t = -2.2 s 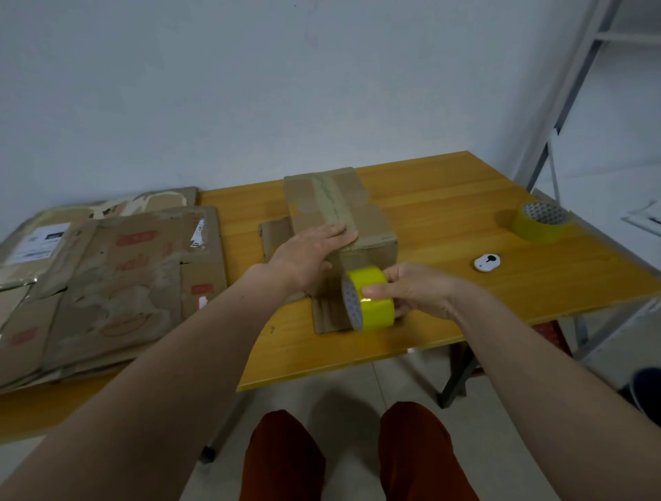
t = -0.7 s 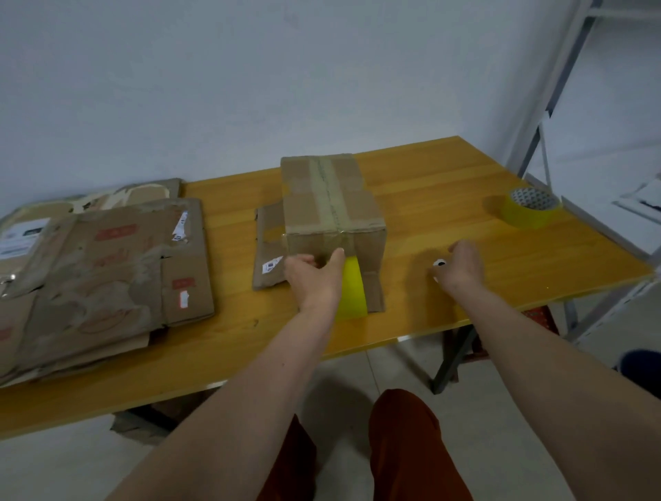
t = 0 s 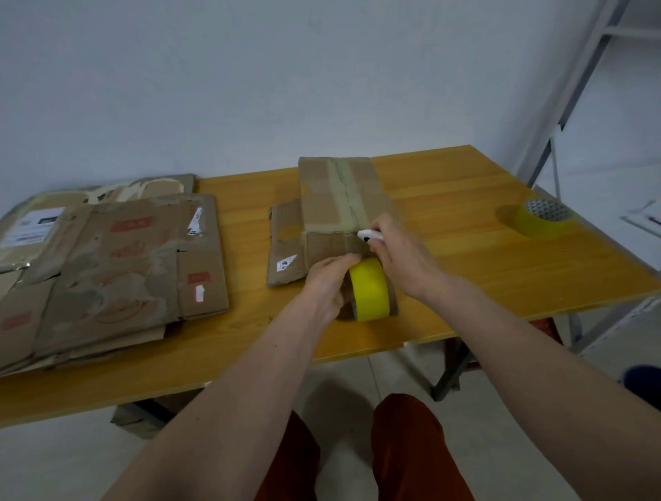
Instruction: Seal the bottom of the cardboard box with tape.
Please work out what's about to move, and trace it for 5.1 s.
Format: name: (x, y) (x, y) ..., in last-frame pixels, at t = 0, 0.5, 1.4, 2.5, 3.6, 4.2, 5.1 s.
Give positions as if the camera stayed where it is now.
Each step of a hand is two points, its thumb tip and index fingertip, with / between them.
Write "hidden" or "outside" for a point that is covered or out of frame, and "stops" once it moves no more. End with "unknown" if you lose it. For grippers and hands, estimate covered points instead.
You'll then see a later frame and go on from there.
yellow tape roll: (370, 289) (362, 292) (351, 302) (327, 293) (313, 279) (310, 267) (321, 289)
small white box cutter: (370, 237) (359, 249) (433, 268) hidden hidden hidden hidden
left hand: (363, 257)/(359, 259) (362, 259)/(355, 262) (351, 257)/(355, 269) (332, 255)/(330, 266) (318, 241)/(322, 255) (310, 236)/(313, 249) (302, 256)/(315, 269)
right hand: (368, 236)/(372, 237) (364, 256)/(363, 246) (434, 250)/(444, 248) (358, 244)/(359, 213) (333, 215)/(333, 198) (305, 170)/(322, 159) (338, 214)/(341, 203)

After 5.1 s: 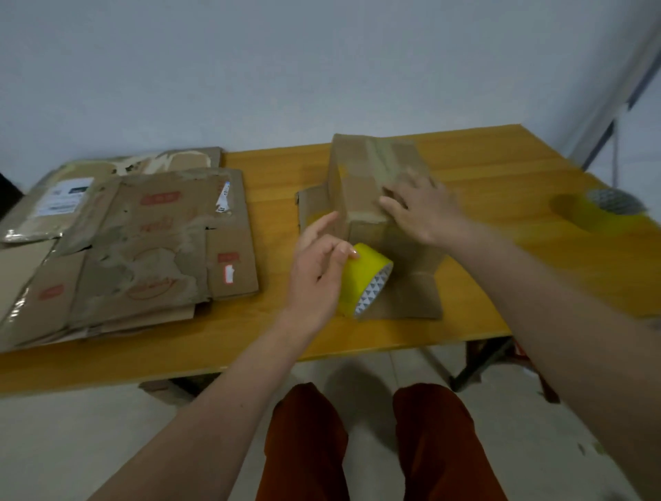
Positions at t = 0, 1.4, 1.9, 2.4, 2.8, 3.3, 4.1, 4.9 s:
brown cardboard box: (380, 205) (398, 249) (398, 249) (398, 249) (398, 249) (398, 249) (398, 249) (385, 232)
yellow tape roll: (364, 280) (382, 397) (400, 284) (447, 261) (427, 221) (404, 221) (399, 212) (411, 216)
left hand: (344, 242)/(358, 258) (380, 296)/(377, 283) (337, 240)/(346, 247) (331, 220)/(343, 248) (321, 214)/(334, 241) (316, 232)/(327, 248) (313, 233)/(321, 245) (353, 269)/(345, 209)
right hand: (380, 197)/(383, 184) (382, 281)/(370, 276) (403, 310)/(397, 258) (464, 260)/(458, 237) (447, 211)/(440, 195) (424, 216)/(421, 201) (420, 197)/(422, 200) (432, 214)/(430, 196)

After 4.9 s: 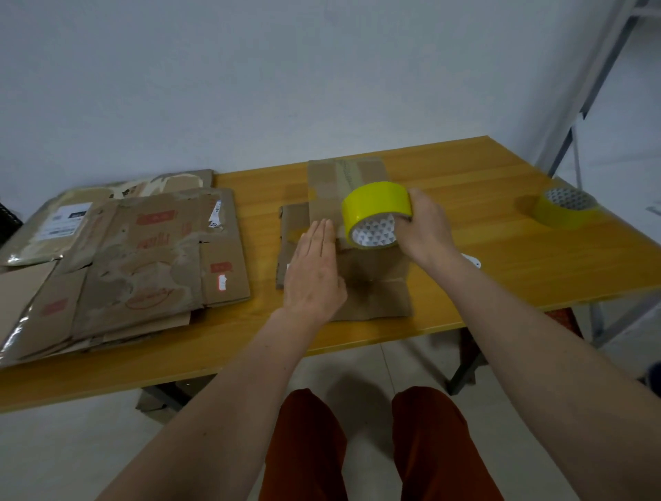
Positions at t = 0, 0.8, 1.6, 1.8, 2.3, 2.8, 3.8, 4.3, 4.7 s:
brown cardboard box: (351, 227) (359, 220) (357, 217) (357, 215) (352, 215) (351, 214) (339, 214) (345, 205) (346, 203)
yellow tape roll: (377, 215) (443, 218) (438, 225) (438, 215) (438, 215) (438, 215) (438, 215) (438, 215) (412, 231)
left hand: (335, 269)/(324, 216) (328, 265)/(321, 212) (339, 265)/(323, 212) (365, 257)/(345, 201) (352, 267)/(345, 215) (356, 231)/(352, 208) (338, 234)/(290, 207) (350, 215)/(315, 193) (345, 221)/(341, 210)
right hand: (401, 216)/(399, 201) (470, 215)/(462, 203) (450, 222)/(451, 210) (432, 233)/(431, 182) (394, 243)/(385, 202) (374, 226)/(368, 207) (357, 237)/(352, 202) (356, 228)/(352, 199) (397, 202)/(400, 212)

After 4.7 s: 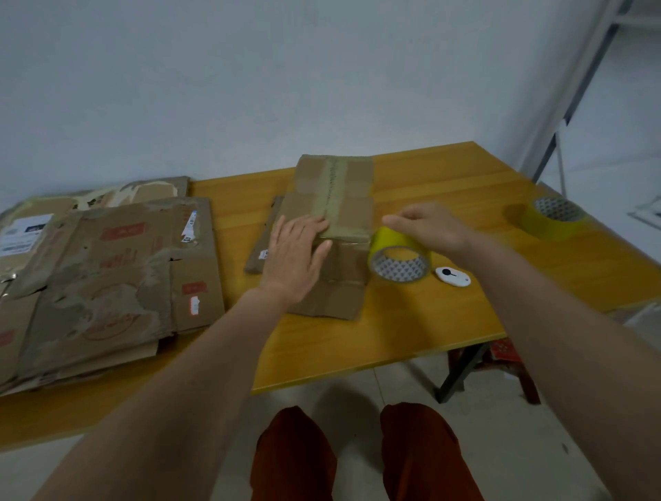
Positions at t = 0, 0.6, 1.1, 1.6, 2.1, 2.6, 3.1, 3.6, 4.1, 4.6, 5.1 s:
brown cardboard box: (328, 219) (324, 215) (327, 213) (343, 222) (348, 234) (346, 230) stops
yellow tape roll: (399, 254) (404, 266) (402, 272) (402, 272) (402, 272) (361, 321) (367, 327) (357, 332) (348, 345) (350, 343) (337, 359)
small white box cutter: (452, 276) (452, 276) (452, 276) (440, 278) (423, 265) (346, 257) (349, 261) (341, 282) (374, 264) (390, 286) (382, 310)
left hand: (327, 238)/(324, 225) (351, 243)/(348, 214) (362, 247)/(347, 213) (356, 270)/(351, 232) (324, 290)/(330, 249) (343, 291)/(336, 296) (353, 289)/(348, 292) (351, 292)/(346, 291) (349, 300)/(345, 302) (349, 293)/(339, 297) (333, 301)/(334, 314)
right hand: (382, 218)/(386, 228) (375, 249)/(400, 254) (430, 234)/(429, 242) (441, 270)/(454, 278) (414, 264)/(424, 263) (340, 251)/(351, 249) (344, 261)/(344, 261) (345, 274)/(347, 278) (374, 263)/(366, 263) (392, 289)/(390, 287) (325, 268)/(330, 228)

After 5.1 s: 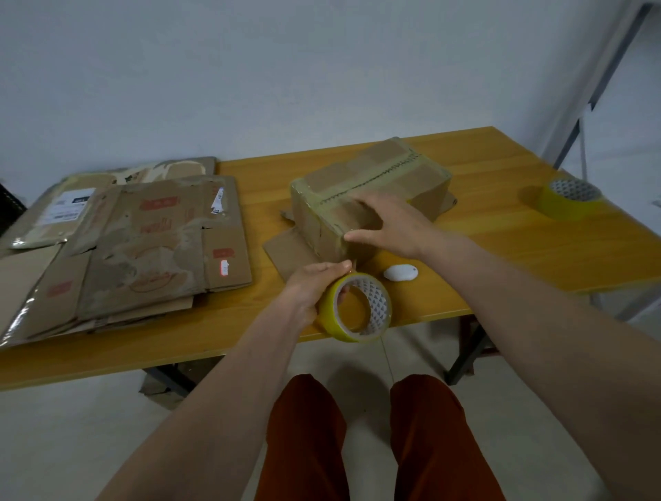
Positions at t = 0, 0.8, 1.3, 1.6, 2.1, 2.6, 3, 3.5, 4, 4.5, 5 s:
brown cardboard box: (368, 197) (363, 202) (364, 201) (369, 197) (378, 196) (374, 186) (367, 179) (328, 185) (342, 203) (360, 223) (357, 243)
yellow tape roll: (354, 307) (308, 300) (264, 255) (255, 261) (291, 223) (307, 198) (298, 178) (274, 140) (277, 175) (277, 197) (316, 241)
small white box cutter: (401, 273) (401, 273) (401, 273) (401, 273) (446, 255) (487, 249) stops
left hand: (350, 265)/(351, 276) (312, 258)/(312, 264) (271, 236)/(258, 226) (265, 245)/(246, 235) (334, 211)/(268, 201) (353, 197)/(286, 182) (340, 189)/(281, 168) (319, 174)/(269, 135) (343, 200)/(285, 168) (318, 210)/(286, 178) (291, 181)/(296, 180)
right hand: (345, 232)/(350, 198) (330, 246)/(336, 196) (331, 228)/(329, 198) (355, 209)/(374, 185) (447, 254)/(443, 243) (432, 173)/(452, 160) (423, 153)/(438, 149) (403, 169)/(395, 190) (386, 175)/(394, 188) (397, 213)/(411, 208) (343, 202)/(329, 192)

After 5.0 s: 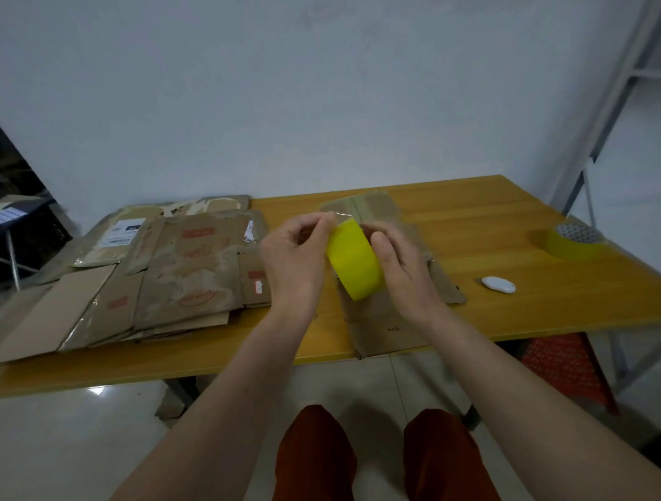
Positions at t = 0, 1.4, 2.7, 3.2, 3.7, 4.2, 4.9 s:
yellow tape roll: (354, 258) (402, 229) (411, 242) (409, 243) (410, 242) (465, 258) (454, 274)
left hand: (330, 215)/(335, 214) (358, 243)/(333, 231) (329, 260)/(321, 247) (324, 287)/(309, 270) (373, 306)/(357, 251) (365, 307)/(360, 251) (430, 263)/(430, 239)
right hand: (372, 232)/(359, 225) (406, 232)/(423, 195) (440, 237)/(420, 197) (439, 238)/(418, 199) (426, 239)/(425, 229) (497, 255)/(484, 234) (480, 273)/(465, 248)

